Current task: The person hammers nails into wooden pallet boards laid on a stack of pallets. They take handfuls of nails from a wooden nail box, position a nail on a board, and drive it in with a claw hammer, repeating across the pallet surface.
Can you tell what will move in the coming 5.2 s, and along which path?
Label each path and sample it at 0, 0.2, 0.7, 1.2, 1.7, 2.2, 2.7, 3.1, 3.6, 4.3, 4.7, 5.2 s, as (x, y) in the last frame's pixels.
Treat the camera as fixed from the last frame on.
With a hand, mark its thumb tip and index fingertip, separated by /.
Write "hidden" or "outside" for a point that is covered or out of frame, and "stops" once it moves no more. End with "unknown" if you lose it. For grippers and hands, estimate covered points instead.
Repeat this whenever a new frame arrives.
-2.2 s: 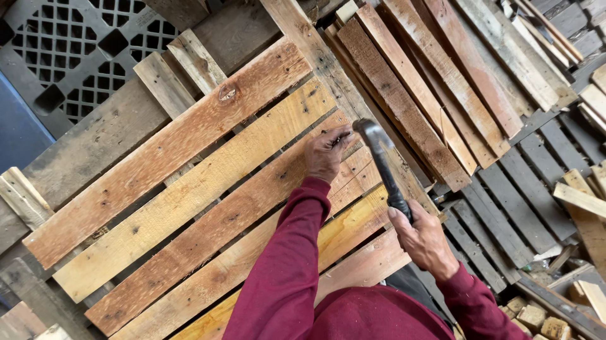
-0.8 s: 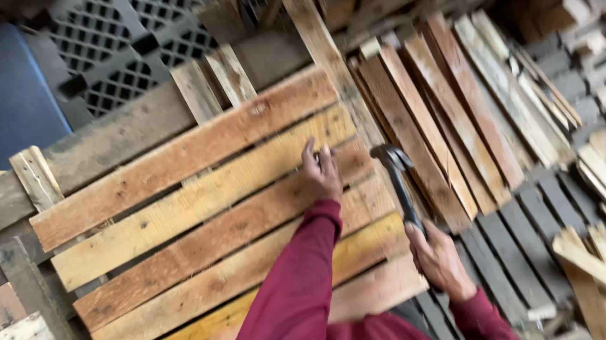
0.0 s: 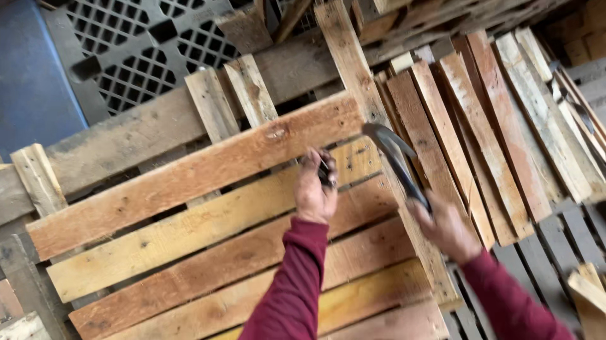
claw hammer with black grip: (398, 168) (418, 170) (484, 255) (429, 196) (429, 164) (536, 194) (470, 149) (569, 148) (472, 137) (400, 152) (400, 155) (404, 147)
handful of nails: (325, 170) (318, 166) (325, 141) (333, 120) (344, 129) (293, 103) (297, 105) (302, 103) (299, 111) (303, 129) (311, 117) (327, 117)
left hand: (308, 154)/(317, 155) (310, 150)/(317, 154) (335, 142)/(334, 138) (345, 116)/(343, 114) (355, 127)/(353, 118) (303, 89)/(304, 99) (300, 99)/(302, 99) (305, 95)/(308, 92) (290, 96)/(295, 103) (324, 135)/(320, 131) (331, 111)/(328, 112) (339, 112)/(337, 107)
right hand: (413, 206)/(416, 213) (434, 216)/(436, 229) (470, 305)/(464, 307) (429, 236)/(428, 241) (424, 210)/(417, 207) (524, 204)/(458, 205) (453, 172)/(424, 183) (548, 200)/(506, 185) (425, 177)/(419, 168) (416, 192)/(424, 205) (411, 195)/(414, 209) (413, 193)/(414, 201)

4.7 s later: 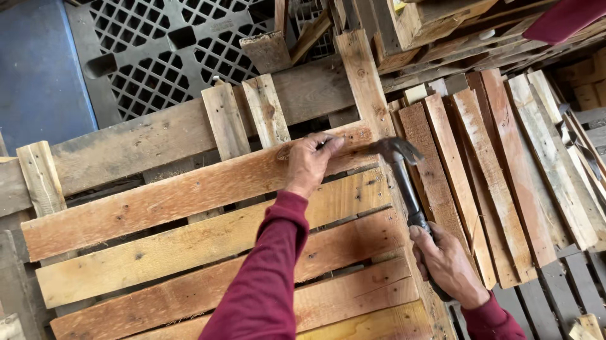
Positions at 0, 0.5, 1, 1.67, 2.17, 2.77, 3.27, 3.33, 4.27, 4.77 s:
claw hammer with black grip: (407, 191) (413, 184) (553, 232) (398, 178) (409, 180) (402, 166) (296, 205) (292, 211) (271, 206) (203, 312)
handful of nails: (322, 144) (338, 146) (312, 132) (287, 136) (279, 129) (290, 207) (199, 240) (193, 232) (182, 201) (170, 206)
left hand: (343, 141)/(339, 142) (351, 143)/(348, 137) (320, 124)/(322, 116) (295, 128)/(291, 121) (284, 122)/(288, 119) (276, 187)/(282, 183) (188, 223)/(197, 220) (179, 217)/(190, 215) (190, 194)/(190, 186) (169, 197)/(171, 196)
right hand: (416, 233)/(417, 247) (419, 233)/(419, 240) (500, 244)/(465, 219) (423, 203)/(418, 208) (432, 204)/(428, 203) (398, 211)/(397, 221) (302, 245)/(312, 253) (295, 258)/(303, 260) (251, 280)/(260, 276) outside/(197, 298)

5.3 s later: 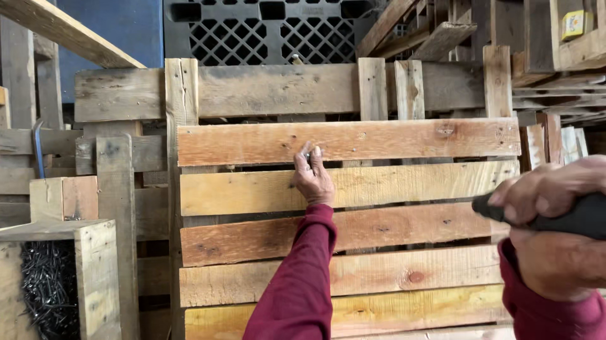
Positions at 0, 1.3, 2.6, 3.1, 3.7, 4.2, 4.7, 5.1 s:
claw hammer with black grip: (568, 215) (419, 230) (411, 216) (405, 226) (542, 292) (562, 264) (570, 262) (500, 198)
handful of nails: (309, 156) (339, 214) (356, 180) (326, 177) (313, 170) (312, 169) (311, 169) (304, 161)
left hand: (315, 149)/(312, 145) (329, 197)/(337, 204) (368, 173)/(365, 167) (337, 173)/(332, 159) (319, 161)/(314, 163) (315, 161)/(309, 163) (313, 165)/(312, 159) (309, 152)/(308, 147)
right hand: (531, 222)/(502, 212) (426, 271)/(423, 278) (412, 257)/(412, 264) (396, 263)/(394, 272) (496, 271)/(461, 267) (526, 259)/(492, 248) (523, 261)/(492, 252) (451, 253)/(440, 252)

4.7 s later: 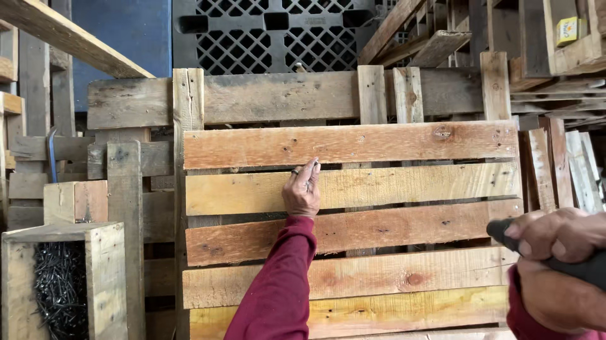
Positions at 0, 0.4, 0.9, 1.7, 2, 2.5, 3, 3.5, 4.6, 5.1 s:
claw hammer with black grip: (563, 260) (496, 198) (408, 228) (456, 224) (385, 231) (397, 226) (405, 218) (397, 231) (406, 287) (394, 287)
handful of nails: (312, 173) (304, 164) (324, 189) (330, 194) (313, 196) (312, 192) (311, 187) (307, 185) (346, 218) (340, 220)
left hand: (313, 169)/(312, 163) (309, 156)/(309, 151) (337, 188)/(339, 185) (341, 189)/(341, 181) (317, 186)/(318, 187) (316, 181)/(316, 183) (316, 183)/(317, 183) (315, 178)/(313, 185) (356, 216)/(354, 212) (349, 216)/(347, 213)
right hand: (517, 260)/(488, 251) (448, 254)/(438, 253) (406, 270)/(404, 276) (434, 285)/(425, 280) (390, 265)/(397, 269) (408, 258)/(405, 267) (408, 254)/(406, 266) (403, 273)/(401, 281) (399, 326)/(393, 333) (391, 324)/(390, 331)

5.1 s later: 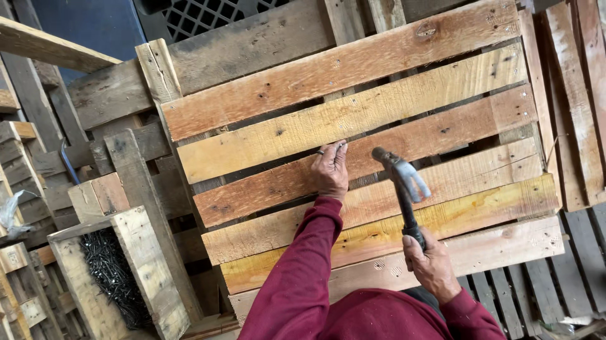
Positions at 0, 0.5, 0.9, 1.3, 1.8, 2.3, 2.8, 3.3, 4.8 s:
claw hammer with black grip: (404, 203) (410, 189) (501, 213) (570, 232) (514, 197) (405, 166) (405, 190) (411, 207) (407, 202)
handful of nails: (336, 151) (347, 150) (304, 143) (304, 142) (304, 141) (302, 209) (318, 219) (342, 173) (318, 154)
left hand: (344, 145)/(341, 142) (355, 145)/(353, 140) (307, 138)/(307, 131) (303, 132)/(311, 134) (291, 134)/(298, 136) (289, 198)/(293, 193) (311, 206)/(314, 201) (354, 172)/(354, 174) (321, 146)/(323, 149)
right hand: (406, 237)/(407, 244) (406, 227)/(407, 225) (421, 227)/(420, 219) (534, 252)/(477, 215) (462, 208)/(434, 196) (410, 200)/(408, 210) (402, 222)/(399, 231) (403, 238)/(398, 242) (417, 228)/(417, 237)

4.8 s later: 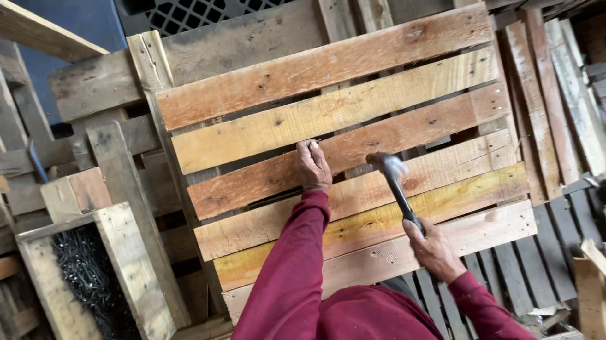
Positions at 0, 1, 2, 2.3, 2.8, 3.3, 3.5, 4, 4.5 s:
claw hammer with black grip: (398, 192) (384, 193) (480, 131) (490, 123) (503, 128) (503, 125) (517, 153) (554, 194) outside
handful of nails: (312, 148) (315, 192) (405, 161) (412, 159) (411, 165) (468, 141) (472, 143) (476, 146) (461, 137)
long weathered wooden plank: (504, 80) (504, 80) (488, 86) (488, 82) (506, 71) (520, 60) (532, 86) stops
left hand: (314, 141)/(315, 144) (315, 181)/(317, 184) (417, 161)/(408, 162) (424, 159)/(418, 158) (418, 164)/(411, 162) (479, 140)/(474, 139) (480, 141)/(477, 136) (485, 143)/(485, 137) (467, 131)/(468, 129)
right hand: (408, 215)/(409, 225) (388, 230)/(388, 239) (482, 173)/(487, 168) (483, 165)/(489, 161) (487, 167)/(496, 166) (492, 163)/(495, 158) (507, 194)/(509, 192) (546, 228)/(532, 226) outside

